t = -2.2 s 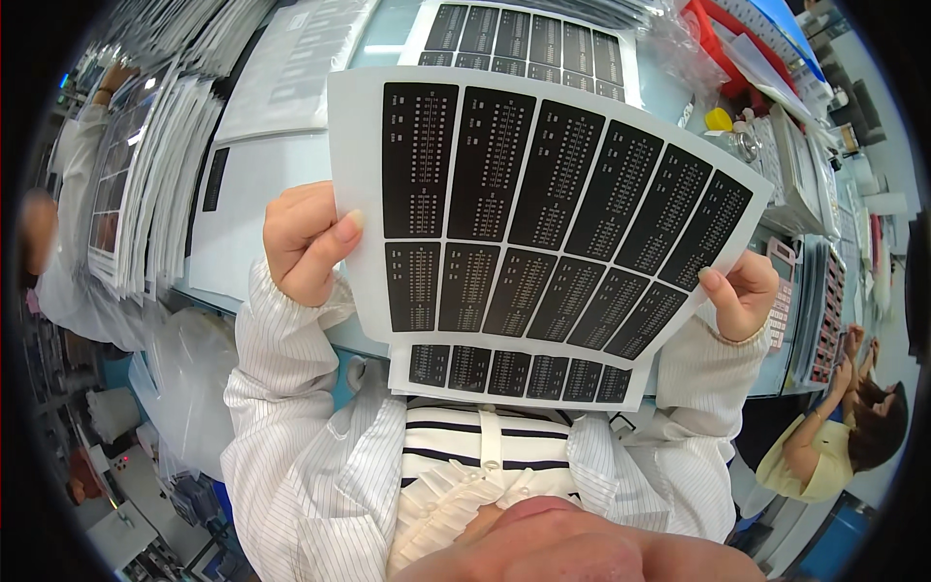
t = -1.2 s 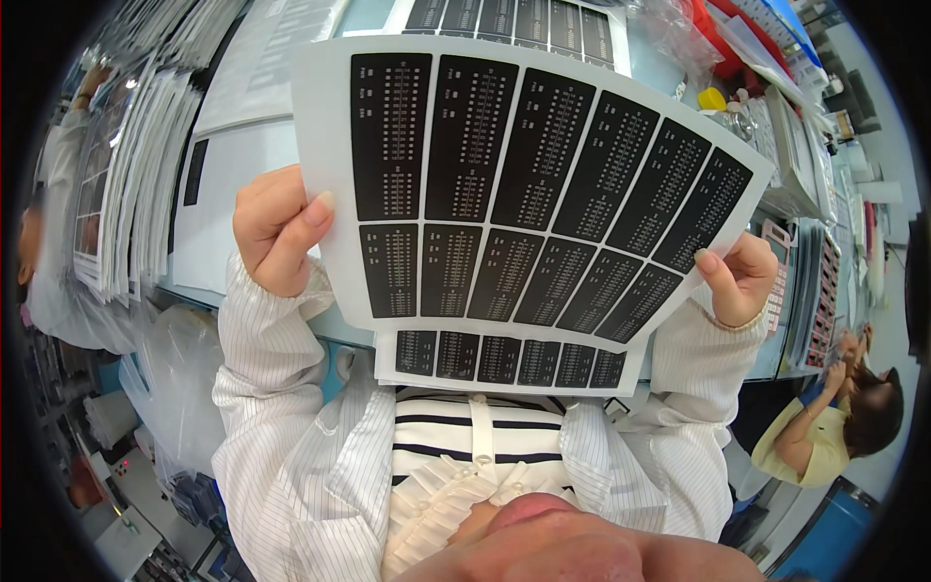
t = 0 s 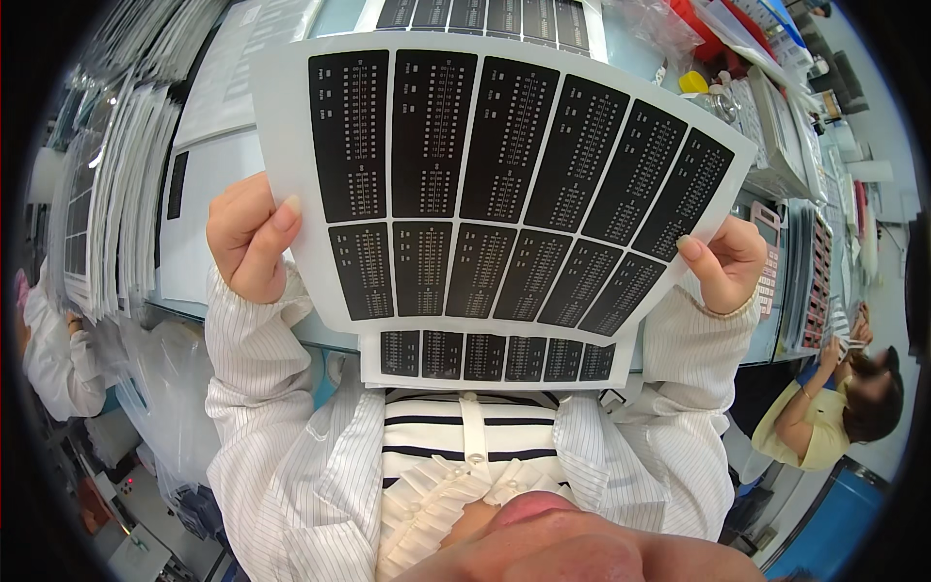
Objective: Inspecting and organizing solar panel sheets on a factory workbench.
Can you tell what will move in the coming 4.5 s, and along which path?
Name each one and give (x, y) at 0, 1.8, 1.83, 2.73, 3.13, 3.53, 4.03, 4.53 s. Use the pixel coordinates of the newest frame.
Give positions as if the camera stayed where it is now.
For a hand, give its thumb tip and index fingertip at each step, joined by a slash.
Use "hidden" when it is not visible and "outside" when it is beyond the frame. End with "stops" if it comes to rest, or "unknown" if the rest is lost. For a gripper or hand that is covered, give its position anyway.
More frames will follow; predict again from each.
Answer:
left hand: (288, 211)/(279, 225) (280, 204)/(253, 229) (279, 205)/(254, 228) (280, 205)/(261, 224) stops

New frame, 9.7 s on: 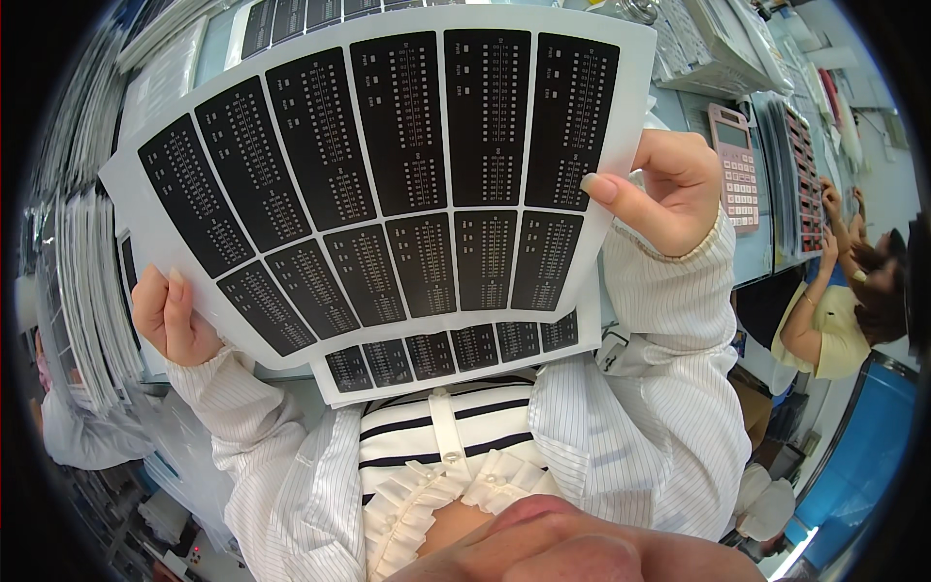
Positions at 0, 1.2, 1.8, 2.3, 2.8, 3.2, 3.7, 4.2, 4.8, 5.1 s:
white sheet with twelve black panels: (383, 220) (381, 211) (381, 210) (381, 216) (398, 190) (442, 150) (473, 109) (481, 109) (475, 106) (475, 114)
left hand: (178, 276)/(180, 290) (173, 275)/(180, 290) (175, 272)/(183, 282) (175, 278)/(180, 304) (188, 260)/(196, 291) (292, 284)/(290, 271) (271, 267)/(275, 264) (276, 274)/(274, 277) stops
right hand: (594, 185)/(616, 193) (606, 169)/(608, 183) (605, 166)/(604, 178) (612, 164)/(603, 167) (621, 137)/(606, 127) (666, 115)/(652, 94) (693, 108)/(681, 87) stops

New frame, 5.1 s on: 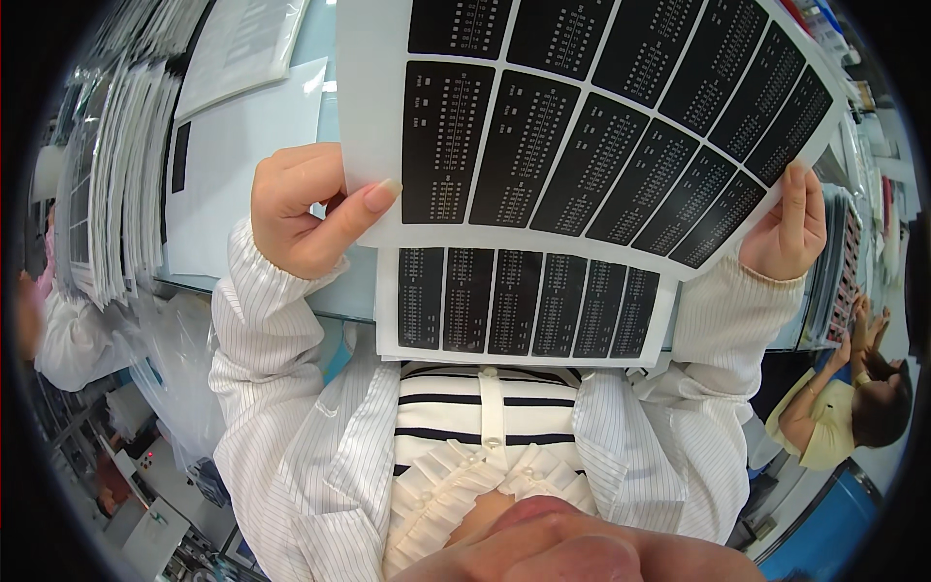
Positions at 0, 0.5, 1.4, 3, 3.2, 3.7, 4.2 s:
white sheet with twelve black panels: (653, 115) (645, 109) (642, 111) (634, 104) (636, 101) (626, 98) (623, 97)
left hand: (388, 185)/(375, 196) (380, 183)/(366, 191) (376, 180)/(365, 186) (360, 175)/(355, 179) (360, 173)/(355, 174) (350, 166)/(334, 182) (346, 164)/(331, 180)

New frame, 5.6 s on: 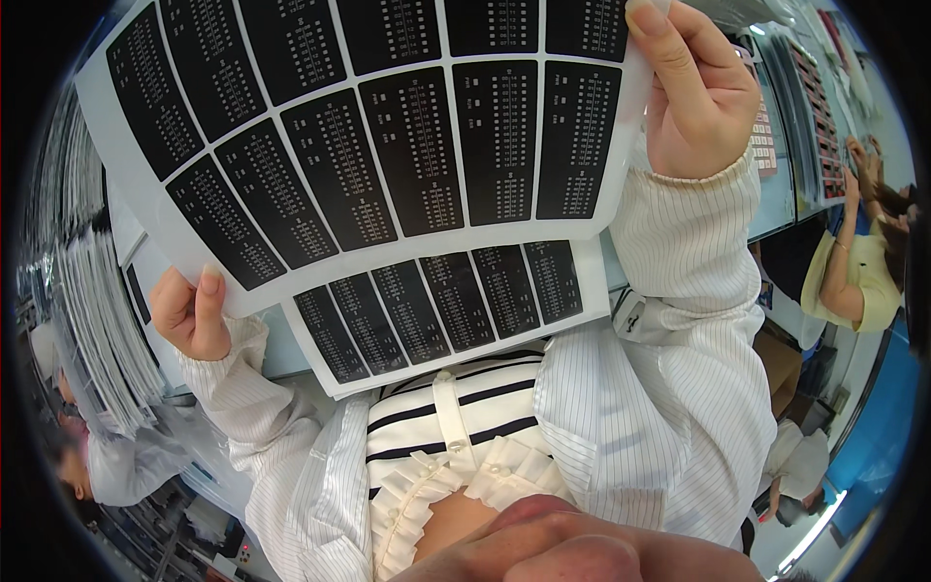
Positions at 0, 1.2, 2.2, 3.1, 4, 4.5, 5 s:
white sheet with twelve black panels: (354, 83) (359, 91) (384, 191) (388, 210) (406, 198) (403, 199) (410, 190)
left hand: (208, 270)/(216, 280) (221, 267)/(215, 230) (219, 229)/(239, 234) (222, 237)/(241, 237) (239, 239)/(259, 239) stops
right hand: (707, 56)/(693, 40) (671, 50)/(649, 29) (535, 103)/(523, 74) (598, 148)/(537, 48) (584, 95)/(564, 16) (583, 101)/(559, 18) (590, 88)/(564, 26)

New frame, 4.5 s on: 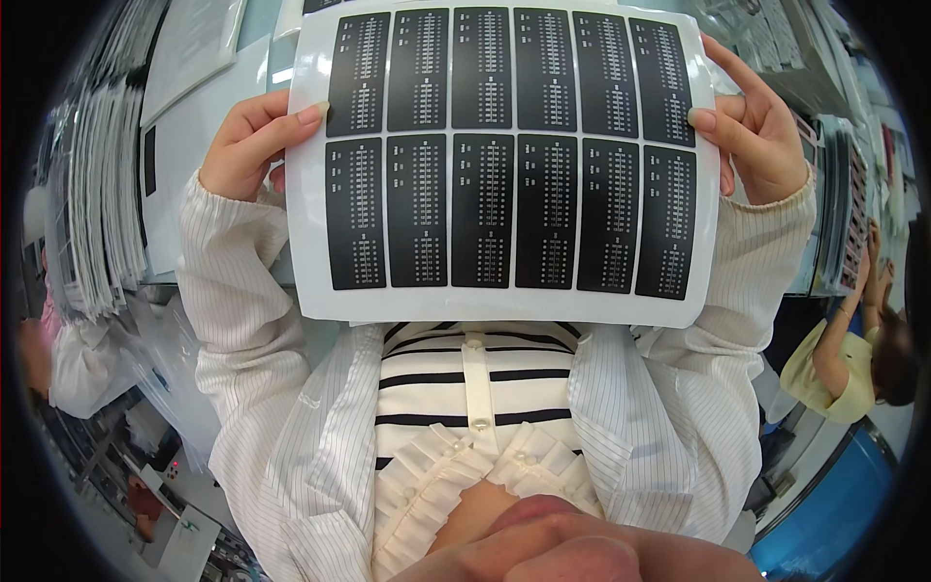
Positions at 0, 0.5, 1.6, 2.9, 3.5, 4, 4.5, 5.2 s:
white sheet with twelve black panels: (515, 132) (518, 128) (515, 148) (509, 142) (486, 113) outside outside outside
left hand: (313, 111)/(330, 126) (316, 108)/(332, 125) (309, 139)/(325, 159) (326, 134)/(338, 164) (315, 69)/(311, 99) outside (328, 27)/outside (321, 22)/outside
right hand: (701, 115)/(693, 42) (707, 108)/(691, 50) (699, 155)/(673, 77) (704, 144)/(680, 76) (677, 51)/(651, 13) outside (571, 21)/outside (585, 18)/outside

